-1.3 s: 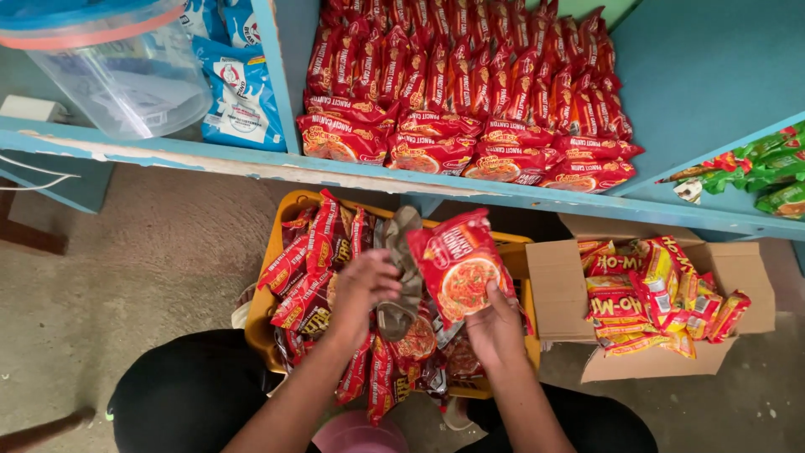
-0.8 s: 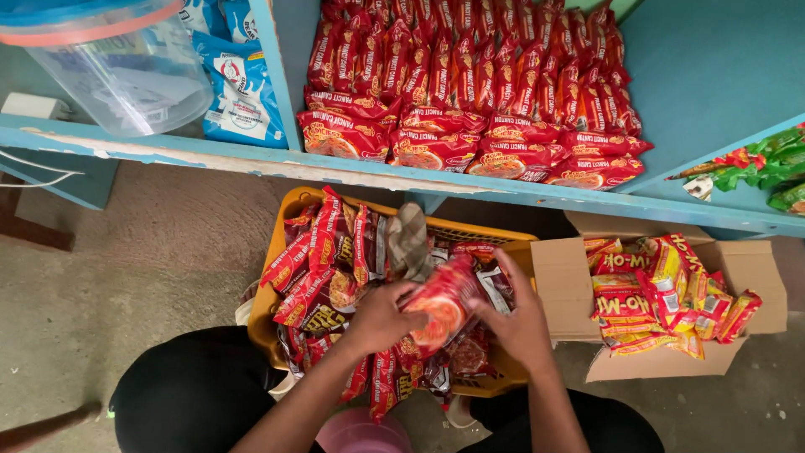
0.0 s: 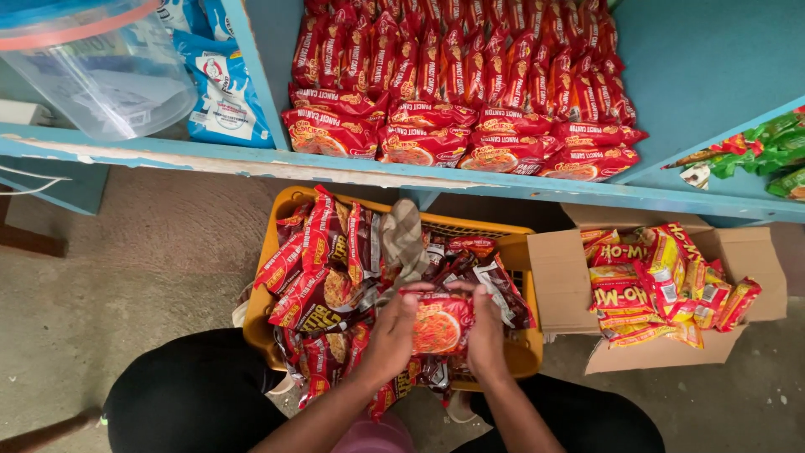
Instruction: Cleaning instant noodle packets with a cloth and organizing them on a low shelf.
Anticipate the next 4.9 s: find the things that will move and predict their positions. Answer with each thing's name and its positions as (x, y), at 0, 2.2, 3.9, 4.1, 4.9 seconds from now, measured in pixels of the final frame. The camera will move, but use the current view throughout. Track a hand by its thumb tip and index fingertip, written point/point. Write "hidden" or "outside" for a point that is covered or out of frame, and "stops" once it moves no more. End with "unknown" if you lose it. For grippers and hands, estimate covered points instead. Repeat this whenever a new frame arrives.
beige and brown striped cloth: (401, 248) (401, 248) (401, 248) (401, 248) (374, 273)
left hand: (412, 292)/(439, 285) (375, 11)/(369, 9) unknown
right hand: (487, 285)/(450, 284) (459, 219)/(463, 197) (463, 220)/(468, 194) (462, 220)/(469, 196) (428, 260)/(437, 230)

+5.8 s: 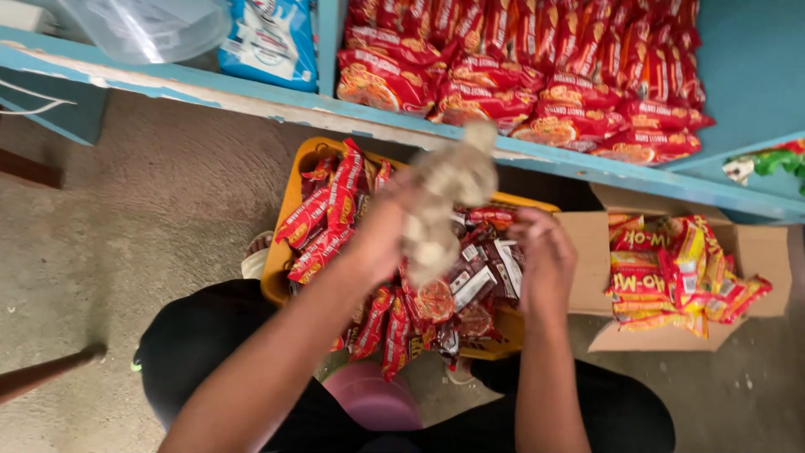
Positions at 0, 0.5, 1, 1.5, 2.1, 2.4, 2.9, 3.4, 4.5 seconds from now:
beige and brown striped cloth: (443, 201) (370, 132) (405, 162) (465, 230) (418, 246) (427, 235) (414, 241) (414, 243) (409, 219)
red Pancit Canton noodle packet: (430, 298) (423, 283) (439, 285) (458, 269) (474, 247) (490, 243) (489, 244) (495, 239) (471, 246)
left hand: (437, 183)/(442, 169) (347, 128)/(371, 130) (389, 157)/(405, 142) (452, 237)/(466, 215) (413, 211)/(430, 230) (442, 214)/(450, 214) (455, 251)/(457, 225) (451, 233)/(445, 216) (404, 188)/(419, 194)
right hand: (528, 232)/(519, 214) (425, 293)/(453, 265) (440, 293)/(456, 267) (440, 294)/(458, 244) (462, 279)/(484, 239) (514, 255)/(513, 236) (538, 251)/(533, 248) (498, 258)/(501, 241) (471, 273)/(483, 244)

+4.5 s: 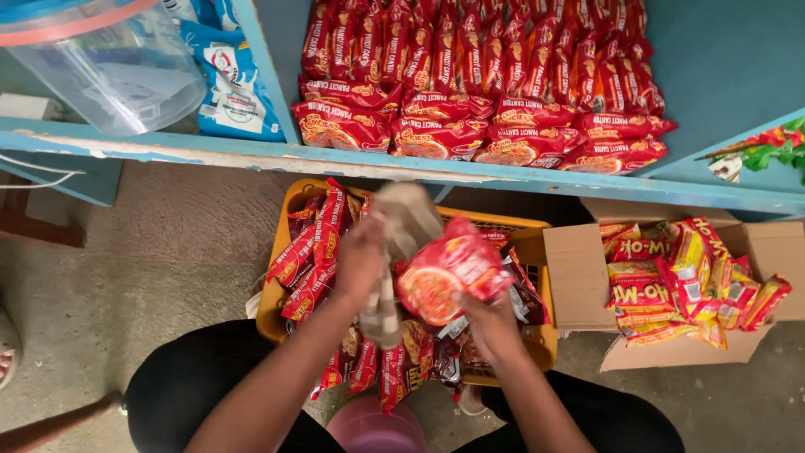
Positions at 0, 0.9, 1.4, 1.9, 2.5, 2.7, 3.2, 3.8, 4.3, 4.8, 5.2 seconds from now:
beige and brown striped cloth: (396, 252) (403, 238) (411, 228) (375, 242) (401, 231) (358, 234) (422, 238) (406, 240) (423, 232) (414, 223) (403, 255)
red Pancit Canton noodle packet: (453, 272) (442, 283) (452, 277) (471, 264) (456, 262) (459, 261) (465, 282) (450, 276) (461, 281) (445, 272) (466, 261)
left hand: (378, 223)/(394, 228) (408, 233)/(415, 226) (409, 236)/(420, 228) (356, 205)/(372, 206) (404, 229)/(408, 220) (356, 198)/(365, 192) (427, 264)/(446, 246) (410, 244)/(415, 232) (439, 276)/(448, 252) (410, 243)/(420, 237) (412, 246)/(419, 242)
right hand: (456, 298)/(467, 269) (459, 299)/(461, 277) (463, 297)/(469, 272) (486, 289)/(486, 266) (466, 296)/(475, 267) (472, 292)/(478, 268) (461, 303)/(472, 275) (462, 303)/(471, 274) (488, 277)/(468, 264) (494, 272)/(461, 263) (522, 266)/(481, 252)

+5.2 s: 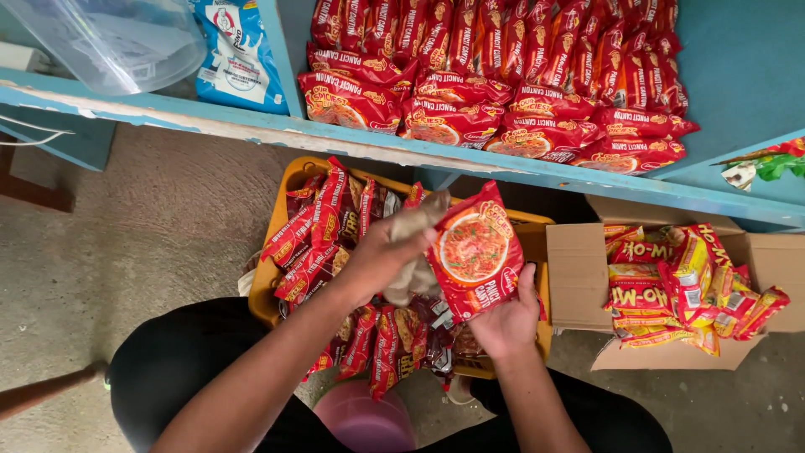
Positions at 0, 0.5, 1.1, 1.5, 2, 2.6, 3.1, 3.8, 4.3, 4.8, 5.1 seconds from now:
beige and brown striped cloth: (413, 245) (389, 229) (425, 250) (415, 250) (381, 232) (449, 255) (437, 254) (430, 261) (441, 266) (388, 195) (473, 285)
red Pancit Canton noodle packet: (475, 253) (479, 255) (475, 256) (462, 259) (462, 253) hidden hidden (446, 231) (473, 277) (444, 267) (403, 270)
left hand: (424, 237)/(430, 232) (392, 208)/(396, 188) (438, 248)/(445, 218) (424, 239)/(421, 250) (368, 197)/(389, 204) (445, 260)/(462, 237) (433, 245)/(440, 212) (435, 269)/(427, 233) (431, 269)/(441, 239) (375, 196)/(398, 206) (471, 328)/(475, 317)
right hand: (534, 263)/(491, 244) (538, 261)/(497, 245) (525, 267)/(484, 246) (520, 266)/(482, 248) (523, 263)/(487, 246) (485, 300)/(472, 282) (455, 284)/(452, 245) (420, 313)/(442, 249) (477, 286)/(484, 247) (468, 286)/(467, 271) (486, 258)/(459, 251)

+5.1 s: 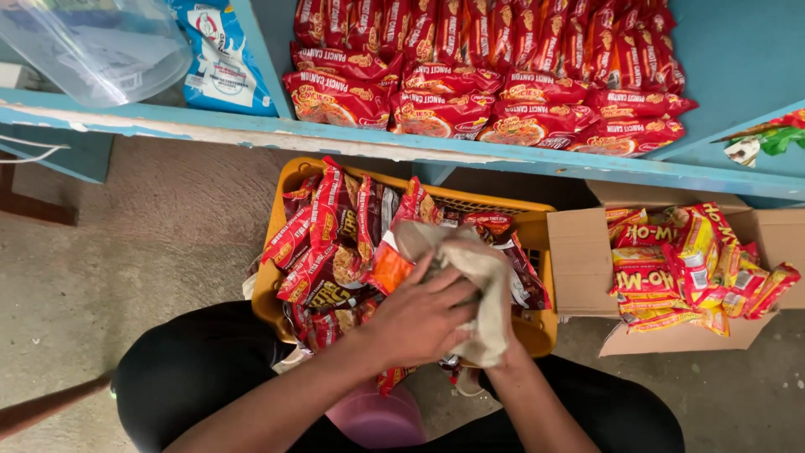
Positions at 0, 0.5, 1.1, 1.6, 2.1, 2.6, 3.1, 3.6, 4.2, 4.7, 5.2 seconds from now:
beige and brown striped cloth: (468, 277) (441, 250) (402, 219) (435, 240) (428, 258) (374, 212) (446, 259) (402, 234) (401, 214) (443, 256) (424, 253)
red Pancit Canton noodle packet: (396, 264) (445, 248) (498, 231) (468, 239) (457, 290) (445, 278) (427, 318) (432, 298) (459, 260) hidden hidden
left hand: (467, 320)/(471, 309) (453, 300)/(449, 288) (403, 225)/(410, 219) (438, 256)/(430, 232) (425, 237)/(405, 267) (363, 179)/(384, 211) (444, 266)/(427, 259) (403, 202)/(414, 226) (408, 225)/(411, 214) (461, 301)/(465, 267) (451, 284)/(448, 262)
right hand: (480, 249)/(453, 243) (499, 256)/(450, 250) (549, 242)/(531, 217) (502, 258)/(485, 236) (459, 287)/(456, 259) (451, 299)/(451, 277) (439, 315)/(438, 292) (477, 305)/(451, 266) (452, 298)/(460, 257) (429, 309)/(439, 278) (449, 307)/(448, 273)

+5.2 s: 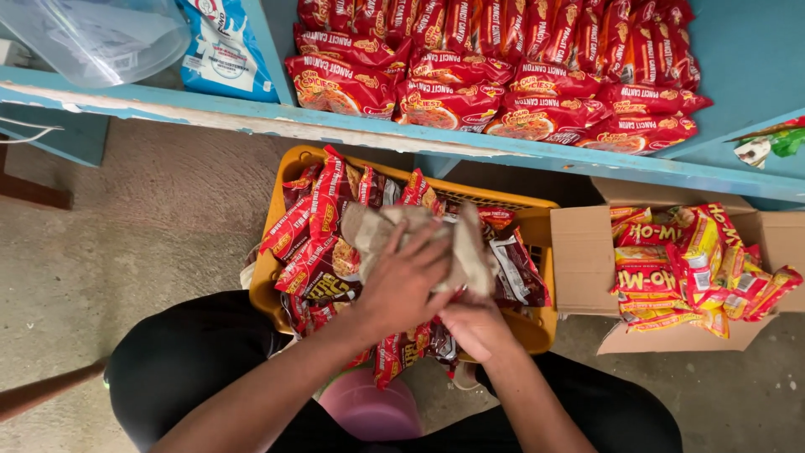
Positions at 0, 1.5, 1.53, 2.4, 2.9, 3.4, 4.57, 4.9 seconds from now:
beige and brown striped cloth: (428, 249) (420, 258) (422, 259) (405, 258) (392, 247) (418, 256) (351, 233) (351, 233)
red Pancit Canton noodle packet: hidden (467, 280) (466, 282) (456, 262) (453, 264) (462, 293) (467, 257) (454, 274)
left hand: (455, 281)/(451, 258) (432, 255)/(422, 234) (431, 256)/(422, 235) (419, 243)/(421, 213) (411, 230)/(403, 203) (428, 263)/(434, 231) (438, 261)/(435, 267) (444, 273)/(440, 273)
right hand: (450, 304)/(449, 270) (464, 288)/(477, 237) (465, 290)/(475, 239) (440, 299)/(452, 259) (462, 291)/(479, 228) (468, 303)/(472, 255) (528, 259)/(498, 233) (476, 270)/(475, 247)

